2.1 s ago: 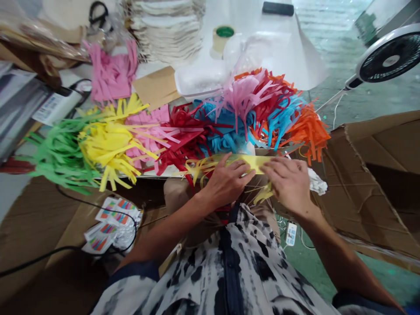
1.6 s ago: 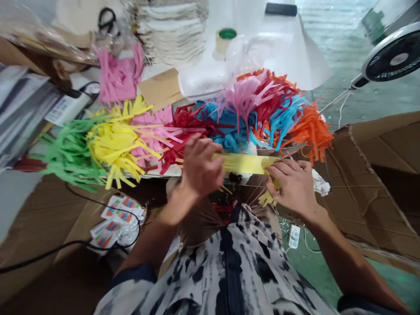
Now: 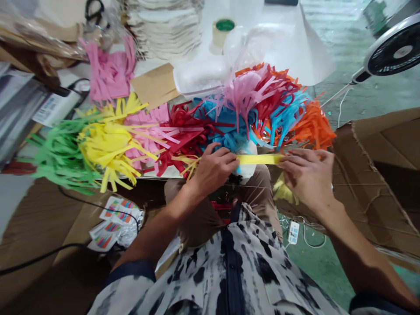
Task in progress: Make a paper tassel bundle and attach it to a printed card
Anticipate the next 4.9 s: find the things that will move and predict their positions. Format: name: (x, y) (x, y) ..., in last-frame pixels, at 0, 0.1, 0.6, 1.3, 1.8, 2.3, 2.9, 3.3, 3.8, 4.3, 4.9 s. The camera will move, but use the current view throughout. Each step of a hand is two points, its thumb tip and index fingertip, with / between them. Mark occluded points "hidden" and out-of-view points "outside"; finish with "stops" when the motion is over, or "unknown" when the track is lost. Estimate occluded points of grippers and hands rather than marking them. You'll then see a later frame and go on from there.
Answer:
yellow fringed paper tassel: (254, 159) (255, 160) (256, 160) (254, 162) (252, 164) (251, 163) (256, 163) (255, 162) (252, 162) (253, 176) (243, 182)
left hand: (234, 164)/(240, 165) (234, 164)/(238, 166) (248, 161)/(248, 161) (247, 166)/(246, 164) (241, 164)/(236, 165) (239, 160)/(238, 158) (238, 164)/(239, 166) (248, 162)/(245, 163) (243, 158)/(242, 157) (246, 185)/(250, 176) (235, 188)/(239, 185)
right hand: (284, 165)/(275, 167) (290, 164)/(283, 167) (261, 163)/(260, 159) (256, 165)/(258, 163) (271, 162)/(271, 166) (267, 159)/(270, 159) (274, 168)/(271, 167) (263, 162)/(262, 163) (265, 160)/(265, 160) (261, 181)/(254, 178) (253, 188)/(246, 180)

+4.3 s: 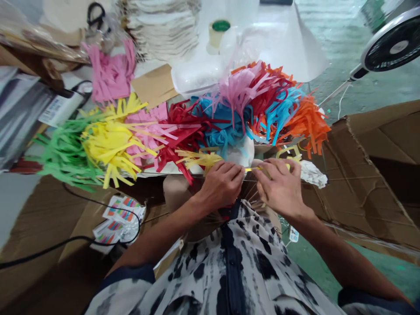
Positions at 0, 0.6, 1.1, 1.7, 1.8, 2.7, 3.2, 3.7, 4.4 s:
yellow fringed paper tassel: (249, 170) (239, 176) (244, 185) (227, 181) (225, 180) (189, 167) (173, 169) (182, 166) (188, 167)
left hand: (243, 179)/(246, 170) (232, 182)/(236, 179) (246, 190)/(248, 188) (243, 157)/(237, 160) (242, 156)/(236, 159) (190, 135)/(195, 139) (169, 134)/(175, 137) (200, 145)/(203, 148) (216, 151)/(215, 151)
right hand: (257, 174)/(251, 172) (249, 181)/(243, 174) (260, 182)/(249, 183) (242, 144)/(240, 149) (240, 143)/(237, 149) (195, 89)/(195, 83) (157, 100)/(163, 100) (195, 134)/(200, 132) (212, 147)/(216, 144)

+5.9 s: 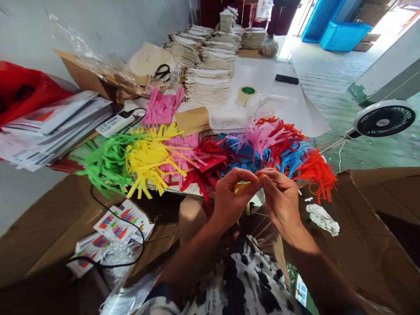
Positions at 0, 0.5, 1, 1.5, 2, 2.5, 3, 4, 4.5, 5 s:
yellow fringed paper tassel: (243, 187) (244, 187) (250, 198) (254, 171) (241, 144) stops
left hand: (265, 184)/(254, 181) (269, 185)/(252, 179) (263, 199)/(262, 206) (248, 204)/(247, 210) (210, 202)/(215, 208) (138, 184)/(150, 186) (130, 189)/(126, 179) (122, 172)/(129, 170) unknown
right hand: (261, 177)/(259, 175) (261, 182)/(260, 181) (264, 186)/(264, 190) (278, 149)/(271, 150) (250, 171)/(234, 163) unknown

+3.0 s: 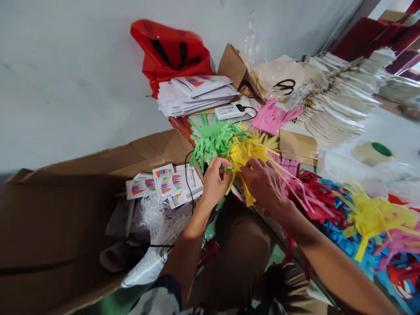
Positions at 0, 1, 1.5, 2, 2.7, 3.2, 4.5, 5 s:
yellow fringed paper tassel: hidden (248, 165) (240, 164) (243, 167) (365, 147) outside outside outside
left hand: (224, 176)/(230, 167) (240, 163)/(241, 162) unknown
right hand: (246, 173)/(244, 177) (250, 163)/(246, 164) (245, 155)/(237, 154) (248, 156)/(245, 157) outside unknown

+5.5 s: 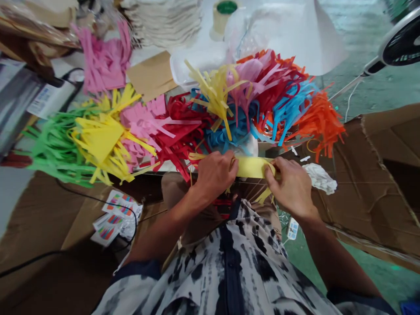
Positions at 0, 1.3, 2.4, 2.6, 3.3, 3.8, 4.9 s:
left hand: (235, 160)/(230, 162) (225, 172)/(233, 178) (248, 171)/(248, 171) (246, 175)/(242, 176) (237, 169)/(234, 170) (246, 176)/(253, 173) (250, 172)/(246, 172)
right hand: (266, 167)/(269, 171) (271, 186)/(261, 178) (263, 174)/(261, 168) (268, 174)/(267, 174) (265, 163)/(275, 169) (268, 169)/(261, 165) (265, 167)/(266, 166)

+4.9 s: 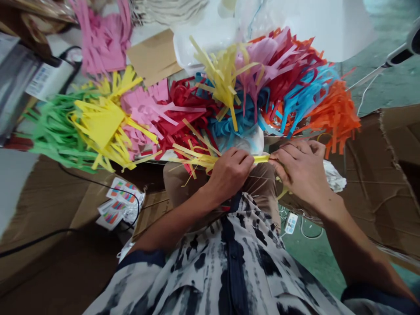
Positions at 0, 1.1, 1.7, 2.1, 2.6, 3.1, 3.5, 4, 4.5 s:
yellow fringed paper tassel: (259, 159) (253, 160) (259, 158) (256, 157) (261, 158) (254, 170) (249, 178) (242, 186) (215, 180)
left hand: (254, 165)/(250, 165) (232, 160)/(239, 165) (250, 158)/(249, 159) (248, 157)/(242, 156) (251, 160)/(256, 155) (241, 178)/(247, 170) (247, 185)/(247, 181) (249, 198)/(245, 190) (236, 155)/(229, 154)
right hand: (271, 161)/(272, 159) (282, 162)/(267, 163) (266, 159)/(267, 158) (271, 155)/(272, 157) (273, 156)/(265, 153) (267, 174)/(262, 164) (260, 182)/(252, 179) (259, 175)/(250, 176) (229, 137)/(231, 144)

